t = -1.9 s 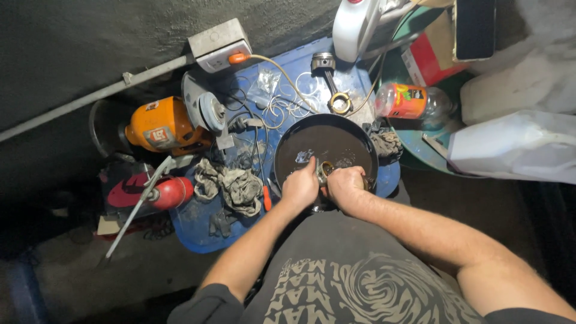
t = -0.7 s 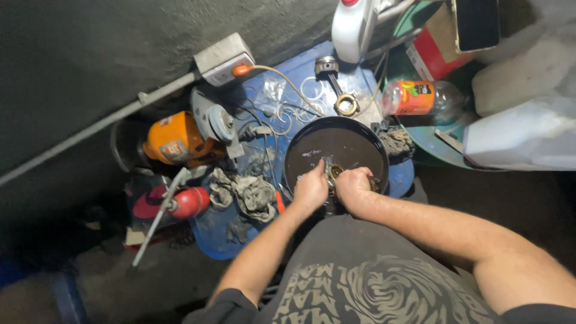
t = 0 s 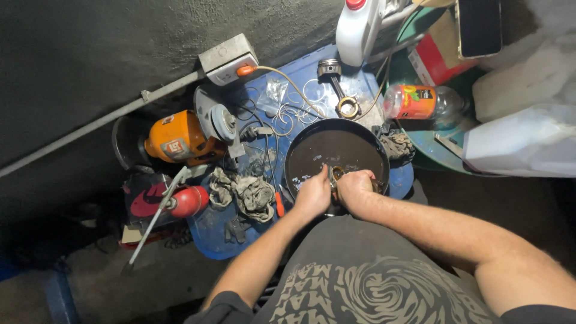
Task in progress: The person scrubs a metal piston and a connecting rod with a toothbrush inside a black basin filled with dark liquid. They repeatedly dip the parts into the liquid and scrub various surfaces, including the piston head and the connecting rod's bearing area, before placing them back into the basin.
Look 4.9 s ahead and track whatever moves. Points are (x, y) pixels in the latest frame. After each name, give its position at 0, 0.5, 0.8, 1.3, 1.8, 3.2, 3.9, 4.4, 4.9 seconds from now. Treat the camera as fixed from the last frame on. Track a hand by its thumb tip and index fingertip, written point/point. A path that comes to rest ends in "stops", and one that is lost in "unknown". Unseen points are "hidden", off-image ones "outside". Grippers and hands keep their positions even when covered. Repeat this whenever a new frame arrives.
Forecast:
toothbrush: (331, 181) (332, 183) (330, 183) (332, 182) (333, 180) (317, 165) (326, 164) (316, 175) (321, 176)
left hand: (326, 180)/(328, 167) (327, 184)/(329, 170) (325, 183)/(327, 172) (328, 186)/(330, 174) (328, 175)/(329, 164) (319, 169)/(316, 166) (324, 168)/(323, 164) (314, 175)/(306, 176) (321, 177)/(313, 181)
right hand: (341, 188)/(350, 189) (344, 190)/(352, 191) (340, 191)/(351, 188) (348, 189)/(353, 192) (345, 189)/(351, 190) (352, 175)/(353, 172) (355, 191)/(350, 171) (354, 195)/(348, 187) (342, 199)/(336, 187)

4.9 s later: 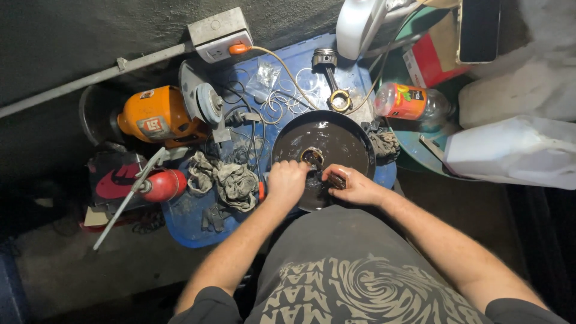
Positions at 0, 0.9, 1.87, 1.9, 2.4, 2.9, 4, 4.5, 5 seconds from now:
oily metal connecting rod: (324, 170) (321, 170) (319, 167) (319, 166) (319, 166) (337, 160) (352, 154) stops
toothbrush: (309, 167) (302, 157) (302, 165) (306, 167) (303, 166) (291, 156) (331, 152) (328, 144) (335, 153)
left hand: (308, 168)/(300, 171) (303, 157)/(294, 159) (297, 169)/(295, 174) (300, 171)/(298, 177) (297, 171)/(296, 176) (297, 158)/(296, 163) (325, 152)/(322, 156) (321, 143)/(318, 150) (330, 156)/(326, 159)
right hand: (329, 191)/(324, 179) (325, 185)/(319, 178) (323, 181)/(317, 176) (323, 181)/(317, 175) (324, 181)/(318, 175) (342, 174)/(334, 167) (353, 168)/(346, 161) stops

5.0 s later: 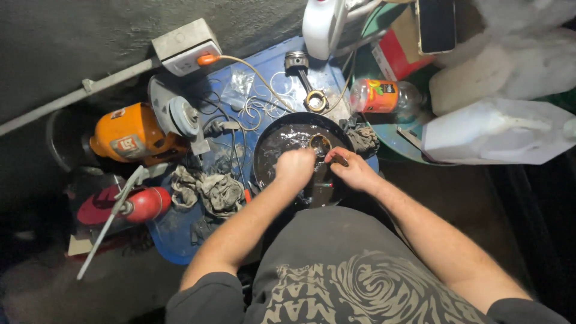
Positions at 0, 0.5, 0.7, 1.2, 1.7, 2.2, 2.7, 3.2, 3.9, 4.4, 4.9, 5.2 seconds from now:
toothbrush: (315, 153) (311, 136) (318, 141) (318, 141) (318, 140) (319, 142) (319, 143) (315, 141) (320, 148) (293, 132) (297, 133) (300, 140)
left hand: (310, 156)/(307, 160) (311, 135)/(307, 137) (313, 134)/(310, 137) (321, 142)/(316, 145) (318, 131)/(312, 130) (280, 151)/(277, 157) (317, 139)/(311, 142) (314, 138)/(304, 139) (321, 142)/(312, 145) (313, 136)/(303, 139) (321, 139)/(312, 142) (315, 141)/(309, 146)

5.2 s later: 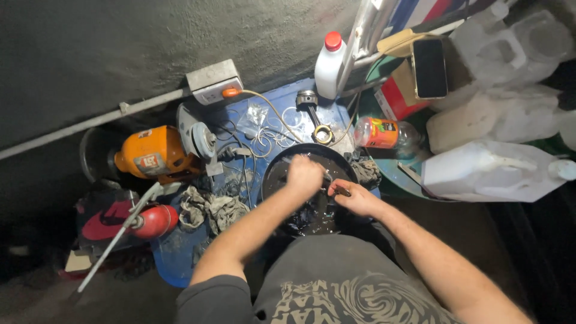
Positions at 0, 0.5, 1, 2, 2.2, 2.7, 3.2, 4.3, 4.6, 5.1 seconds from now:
left hand: (321, 170)/(315, 174) (281, 170)/(279, 174) (306, 167)/(302, 169) (298, 167)/(294, 172) (307, 172)/(304, 175) (304, 168)/(298, 167) (309, 162)/(303, 164) (311, 165)/(308, 168) (300, 165)/(294, 169) (305, 174)/(301, 177)

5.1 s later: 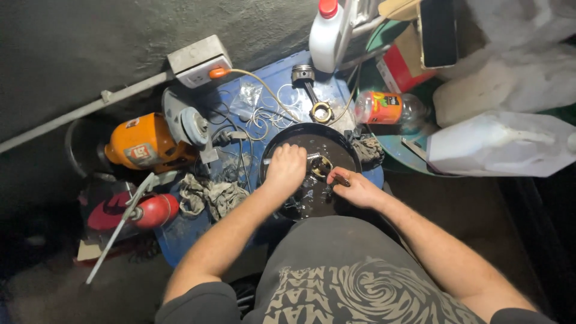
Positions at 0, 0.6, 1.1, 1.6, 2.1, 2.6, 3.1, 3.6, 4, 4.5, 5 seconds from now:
oily metal connecting rod: (331, 174) (333, 174) (334, 173) (334, 174) (335, 172) (335, 175) (334, 174) (334, 172) (320, 166) (325, 161) (336, 170)
toothbrush: (297, 158) (316, 172) hidden hidden hidden (319, 179) (316, 177) (293, 170) (290, 178) (283, 182) (296, 177)
left hand: (302, 157)/(298, 160) (305, 171)/(302, 175) (312, 171)/(309, 174) (308, 169)/(304, 172) (306, 171)/(304, 176) (312, 186)/(308, 193) (315, 188)/(312, 194) (281, 172)/(281, 176) (284, 185)/(281, 184) (277, 188)/(272, 191) (290, 183)/(284, 185)
right hand: (334, 188)/(329, 182) (335, 189)/(330, 183) (336, 188)/(332, 184) (337, 189)/(332, 184) (337, 189)/(333, 184) (338, 190)/(334, 186) (336, 189)/(332, 184) (336, 188)/(333, 184) (318, 171)/(321, 158) (320, 164)/(320, 132) (333, 176)/(352, 158)

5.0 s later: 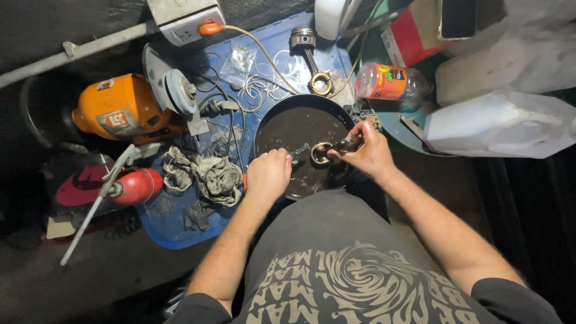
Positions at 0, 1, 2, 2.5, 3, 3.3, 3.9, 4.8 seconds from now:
oily metal connecting rod: (338, 147) (327, 151) (328, 152) (326, 153) (328, 157) (327, 156) (327, 156) (333, 150)
toothbrush: (295, 153) (310, 148) (308, 139) (300, 138) (293, 147) (317, 145) (314, 143) (305, 144)
left hand: (289, 159)/(282, 162) (312, 151)/(299, 153) (321, 139)/(312, 143) (298, 133)/(287, 140) (291, 146)/(282, 146) (324, 144)/(313, 150) (314, 138)/(303, 141) (295, 146)/(296, 149)
right hand: (335, 153)/(356, 135) (315, 158)/(317, 138) (320, 163)/(319, 142) (321, 163)/(317, 142) (324, 165)/(320, 143) (322, 165)/(320, 141) (319, 165)/(319, 144) (334, 166)/(333, 148)

